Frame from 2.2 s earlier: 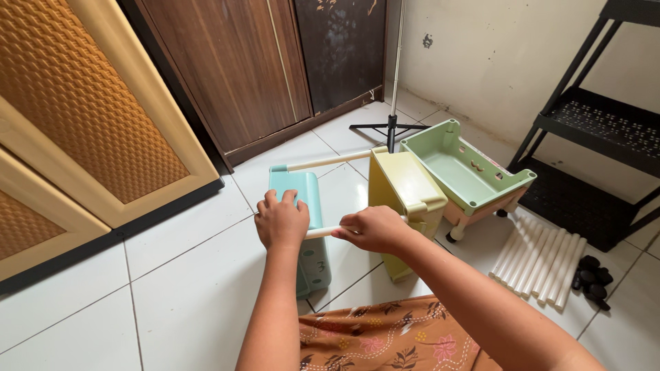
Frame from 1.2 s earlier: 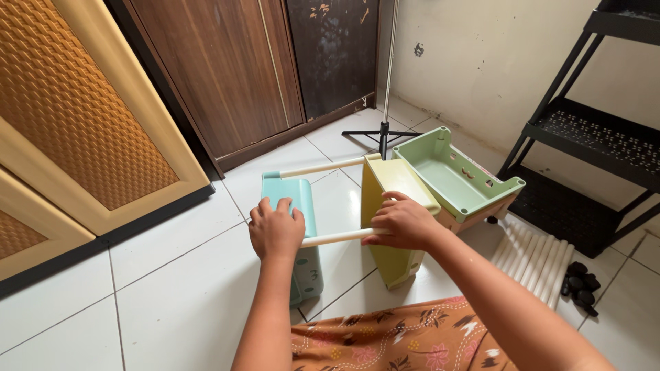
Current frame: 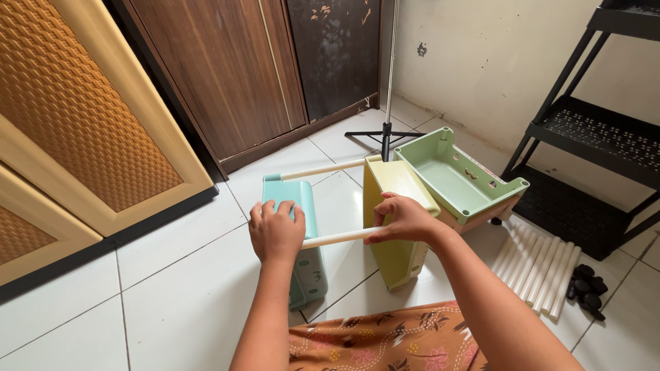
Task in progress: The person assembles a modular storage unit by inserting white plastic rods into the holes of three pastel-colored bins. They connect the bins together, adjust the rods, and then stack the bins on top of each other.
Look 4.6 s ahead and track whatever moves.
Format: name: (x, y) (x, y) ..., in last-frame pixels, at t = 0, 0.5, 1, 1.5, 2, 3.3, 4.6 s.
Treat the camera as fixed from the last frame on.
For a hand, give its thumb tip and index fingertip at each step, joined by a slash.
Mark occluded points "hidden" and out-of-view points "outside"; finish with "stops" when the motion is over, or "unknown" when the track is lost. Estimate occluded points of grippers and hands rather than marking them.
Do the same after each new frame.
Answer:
left hand: (298, 209)/(291, 206) (331, 242)/(325, 240) (334, 246)/(319, 244) (334, 245)/(321, 242) (335, 247)/(322, 239) (330, 247)/(320, 237) (307, 208)/(283, 200)
right hand: (370, 244)/(383, 232) (370, 245)/(384, 234) (369, 245)/(384, 234) (367, 244)/(380, 233) (367, 241)/(375, 233) (373, 240)/(380, 233) (368, 239)/(360, 229)

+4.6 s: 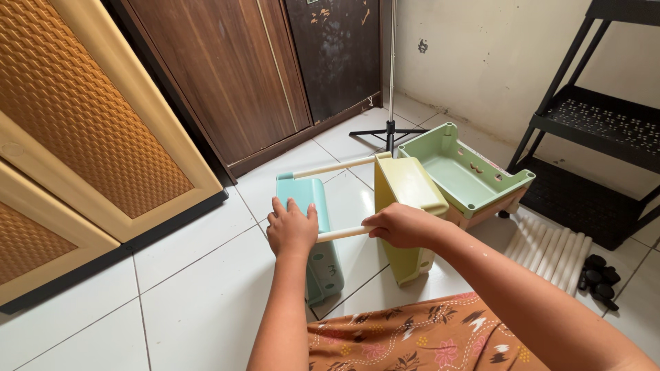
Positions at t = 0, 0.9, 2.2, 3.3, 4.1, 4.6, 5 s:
white plastic rod: (356, 231) (356, 232) (361, 227) (363, 225) (356, 203) (362, 189) (371, 174)
left hand: (311, 207)/(288, 201) (314, 201)/(290, 200) (313, 202)/(290, 201) (311, 201)/(290, 202) (299, 200)/(295, 201) (306, 209)/(293, 201) (306, 210)/(293, 201)
right hand: (372, 235)/(364, 226) (375, 239)/(379, 231) (394, 228)/(396, 214) (395, 226)/(400, 217) (388, 216)/(395, 209) (390, 209)/(398, 207) (394, 198)/(403, 201)

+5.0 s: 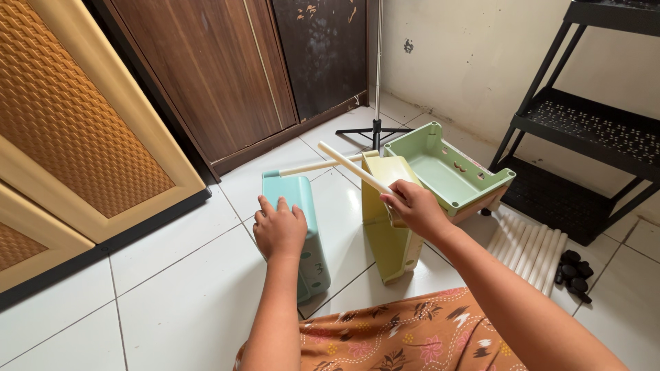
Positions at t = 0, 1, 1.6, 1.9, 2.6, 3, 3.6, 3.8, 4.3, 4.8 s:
teal plastic bin: (295, 233) (295, 233) (288, 229) (288, 229) (288, 229) (288, 229) (288, 229) (294, 238) (294, 255) (287, 249)
yellow plastic bin: (393, 213) (393, 215) (392, 209) (392, 209) (392, 209) (392, 209) (392, 209) (390, 218) (396, 235) (394, 233)
white plastic rod: (360, 173) (360, 174) (402, 143) (485, 155) (526, 258) hidden hidden hidden hidden hidden
white plastic rod: (321, 165) (321, 165) (321, 165) (321, 165) (321, 165) (321, 165) (321, 165) (321, 165) (321, 165) (318, 186)
left hand: (293, 209)/(280, 200) (294, 209)/(280, 201) (338, 193)/(338, 182) (444, 212)/(452, 196) (507, 258)/(511, 254) (508, 250)/(514, 246) (341, 187)/(331, 172) (313, 224)/(280, 204) (307, 231)/(277, 228) (351, 182)/(345, 174)
right hand: (382, 197)/(391, 200) (383, 198)/(391, 200) (411, 179)/(405, 182) (475, 195)/(470, 186) (516, 274)/(524, 275) (512, 260)/(529, 255) (382, 200)/(394, 175) (372, 218)/(378, 191) (387, 244)/(390, 214) (362, 191)/(364, 168)

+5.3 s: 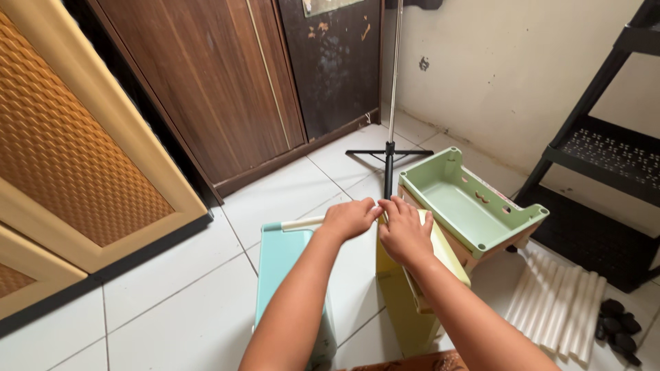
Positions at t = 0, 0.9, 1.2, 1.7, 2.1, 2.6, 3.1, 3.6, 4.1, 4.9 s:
teal plastic bin: (292, 285) (289, 302) (285, 303) (290, 304) (294, 308) (292, 307) (292, 308) (290, 312) stops
white plastic rod: (329, 217) (322, 229) (319, 228) (327, 229) stops
left hand: (379, 209)/(371, 210) (385, 215)/(359, 228) (383, 213)/(356, 225) (355, 222)/(344, 217) (319, 238)/(324, 231) (315, 242)/(312, 221) (316, 237)/(318, 234) (307, 245)/(311, 231) (306, 237)/(311, 233) (316, 241)/(313, 236)
right hand: (385, 225)/(383, 200) (389, 230)/(379, 208) (386, 227)/(379, 205) (377, 223)/(376, 217) (376, 225)/(377, 219) (378, 225)/(378, 218) (380, 225)/(381, 219) (377, 229)/(374, 218) stops

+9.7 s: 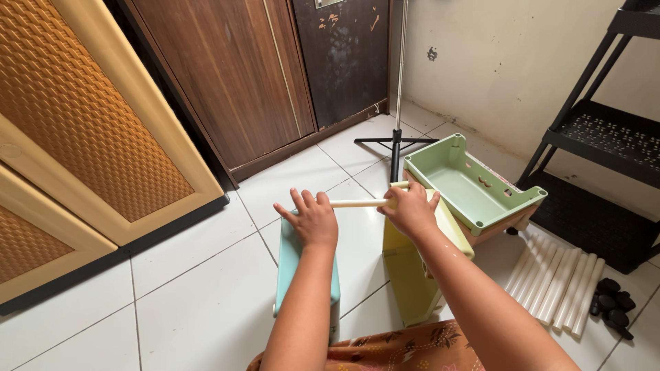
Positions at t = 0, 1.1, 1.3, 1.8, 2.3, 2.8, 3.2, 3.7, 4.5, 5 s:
white plastic rod: (345, 204) (330, 179) (319, 175) (304, 174) (300, 175) (317, 180) (327, 183) (320, 182) (308, 180) (308, 182)
left hand: (322, 205)/(319, 202) (310, 204)/(305, 205) (300, 204)/(295, 203) (290, 208)/(283, 207) (289, 211)/(283, 211) (304, 208)/(296, 207) (313, 210)/(304, 208) (306, 209)/(299, 208) (294, 210)/(286, 208) (294, 210)/(285, 208)
right hand: (379, 211)/(387, 201) (399, 197)/(411, 176) (396, 197)/(409, 176) (391, 199)/(404, 178) (390, 201)/(402, 178) (391, 203)/(402, 179) (390, 203)/(400, 179) (388, 197)/(404, 182) (400, 194)/(403, 182) (389, 198)/(395, 194)

